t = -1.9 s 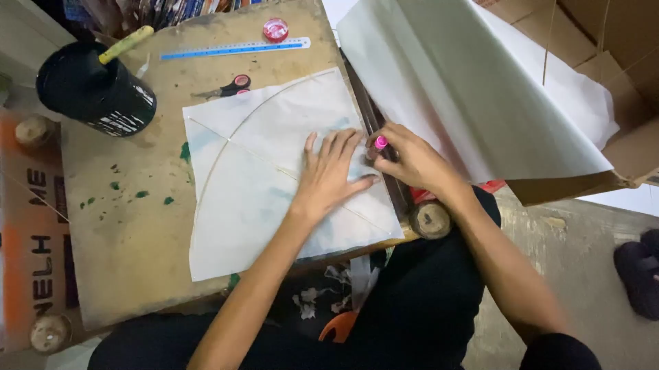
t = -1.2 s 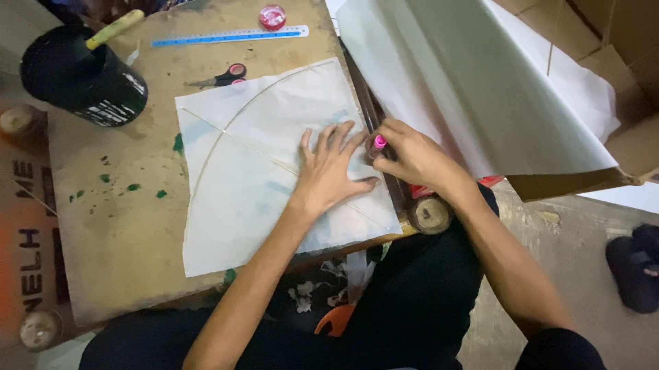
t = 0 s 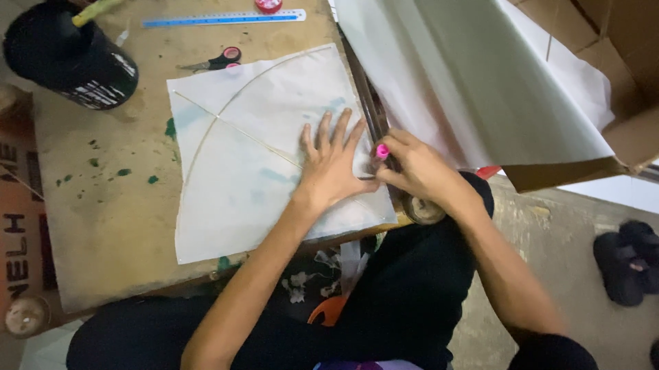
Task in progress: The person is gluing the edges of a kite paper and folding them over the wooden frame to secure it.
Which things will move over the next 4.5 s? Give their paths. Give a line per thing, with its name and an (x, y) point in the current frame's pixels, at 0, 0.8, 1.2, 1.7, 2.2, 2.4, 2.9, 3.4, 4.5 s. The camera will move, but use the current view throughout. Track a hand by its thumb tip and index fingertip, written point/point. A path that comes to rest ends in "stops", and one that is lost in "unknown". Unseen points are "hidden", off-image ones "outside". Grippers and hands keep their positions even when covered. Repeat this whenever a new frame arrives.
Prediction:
pink glue stick: (380, 154) (394, 166) (390, 168) (395, 176) (396, 190) (396, 196) (403, 198) (409, 215) (407, 187)
left hand: (380, 188)/(363, 121) (387, 202)/(375, 143) (388, 209)/(374, 154) (390, 210)/(375, 181) (394, 220)/(372, 187) (396, 228)/(373, 187) (397, 229)/(379, 178) (388, 228)/(381, 177) (395, 235)/(382, 175)
right hand: (377, 171)/(380, 155) (386, 182)/(380, 163) (388, 187)/(389, 171) (386, 192)/(388, 177) (389, 204)/(386, 188) (392, 209)/(385, 193) (402, 212)/(397, 196) (403, 226)/(400, 212) (401, 199)/(401, 180)

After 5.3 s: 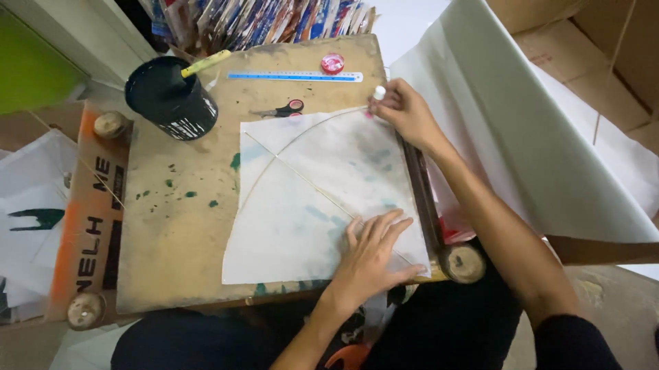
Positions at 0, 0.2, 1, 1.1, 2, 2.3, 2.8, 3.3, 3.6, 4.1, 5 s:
pink glue stick: (375, 103) (348, 89) (354, 76) stops
white paper kite with wooden frame: (321, 195) (316, 194) (323, 194) (323, 193) (324, 195) (323, 193) (326, 188) (330, 191) stops
left hand: (426, 271)/(410, 221) (357, 166)/(355, 156) (359, 101)/(358, 99) (369, 99)/(367, 96) (380, 97)/(375, 96) (380, 99)/(377, 99) (376, 94)/(377, 92) (380, 94)/(381, 93) (383, 99)/(386, 98) (393, 104)/(385, 97) (393, 103)/(396, 99)
right hand: (365, 110)/(373, 91) (344, 100)/(346, 78) (377, 83)/(372, 70) (392, 86)/(385, 81) (388, 112)/(389, 112) (392, 119)/(391, 124) (402, 155)/(408, 167) (411, 189)/(415, 203) (418, 202)/(417, 213) (420, 195)/(416, 201) (400, 129)/(403, 130)

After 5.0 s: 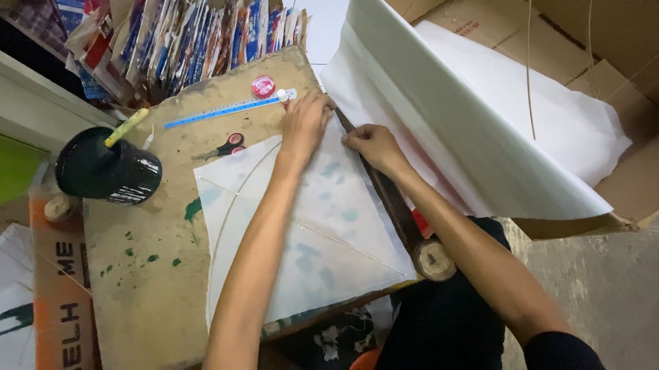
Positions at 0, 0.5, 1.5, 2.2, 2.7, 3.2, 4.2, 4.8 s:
left hand: (332, 113)/(334, 108) (332, 112)/(334, 109) (332, 108)/(339, 107) (326, 110)/(332, 113) (326, 112)/(329, 114) (323, 121)/(325, 119) (348, 159)/(348, 136) (403, 282)/(400, 266)
right hand: (342, 139)/(349, 138) (340, 142)/(349, 137) (342, 145)/(344, 133) (340, 144)/(341, 134) (342, 146)/(341, 142) (345, 153)/(339, 146) (367, 179)/(374, 178) (401, 243)/(404, 240)

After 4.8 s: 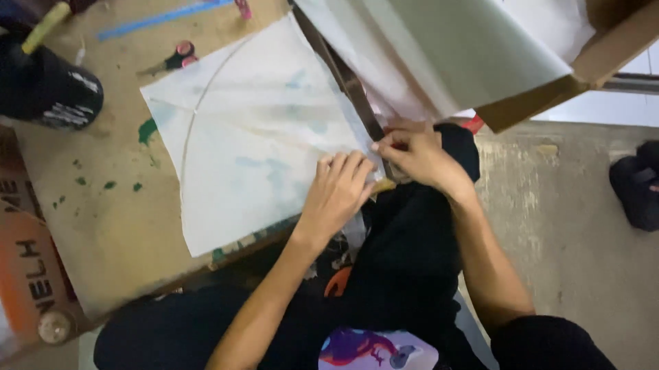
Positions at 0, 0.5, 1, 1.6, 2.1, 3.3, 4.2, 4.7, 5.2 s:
left hand: (374, 186)/(370, 168) (371, 181)/(366, 182) (363, 187)/(361, 183) (366, 190)/(365, 182) (373, 190)/(370, 183) (361, 169)/(377, 162) (360, 181)/(363, 171) (348, 170)/(359, 157) (341, 149)/(347, 137)
right hand: (370, 147)/(374, 147) (373, 162)/(377, 165) (380, 177)/(384, 174) (386, 193)/(388, 191) (384, 187)/(377, 184) (379, 188)/(378, 181) (385, 191)/(375, 181) (379, 178)/(367, 167) (367, 176)/(366, 172)

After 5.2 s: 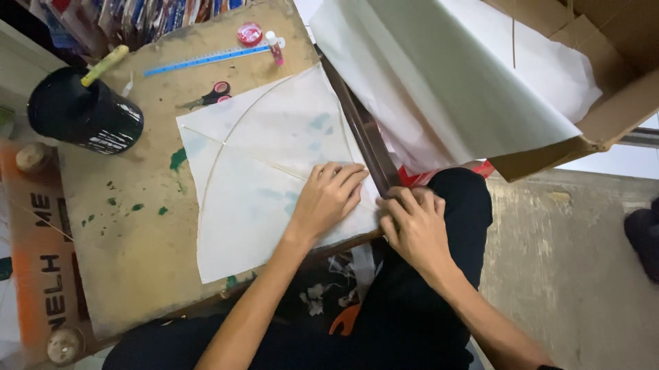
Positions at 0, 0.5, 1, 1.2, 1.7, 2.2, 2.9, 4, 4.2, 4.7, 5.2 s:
left hand: (360, 185)/(366, 175) (348, 165)/(359, 154) (348, 164)/(358, 154) (348, 155)/(358, 143) (343, 143)/(349, 128) (333, 125)/(340, 104) (346, 128)/(339, 95) (377, 186)/(371, 158) (379, 197)/(367, 154) (383, 208)/(367, 159) (348, 155)/(348, 127)
right hand: (384, 213)/(383, 209) (372, 187)/(367, 181) (370, 187)/(369, 189) (369, 188)/(371, 190) (366, 183)/(370, 188) (359, 165)/(350, 157) (367, 161)/(350, 147) (388, 209)/(379, 208) (392, 215)/(387, 217) (402, 234)/(387, 230) (371, 177)/(366, 179)

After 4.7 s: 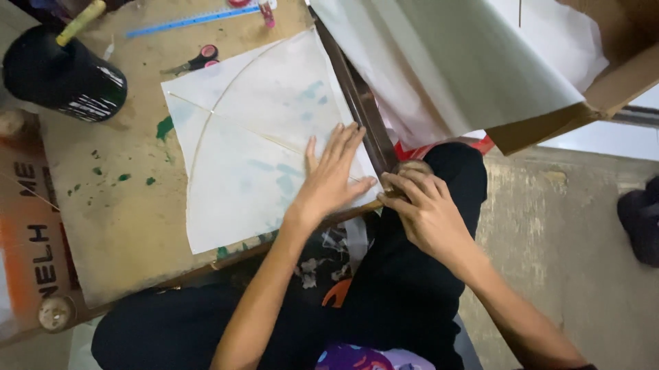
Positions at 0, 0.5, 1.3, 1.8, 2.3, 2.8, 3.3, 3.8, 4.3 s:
left hand: (378, 181)/(363, 129) (343, 125)/(344, 95) (275, 46)/(273, 40) (279, 45)/(271, 40) (276, 33)/(275, 36) (274, 28)/(273, 26) (275, 25)/(273, 25) (272, 27)/(271, 28) (274, 22)/(272, 22)
right hand: (395, 206)/(380, 202) (366, 148)/(360, 151) (306, 27)/(319, 28) (319, 25)/(316, 21) (313, 20)/(314, 18) (320, 20)/(312, 15) (318, 19)/(315, 12) (314, 13)/(311, 4) (315, 21)/(318, 7)

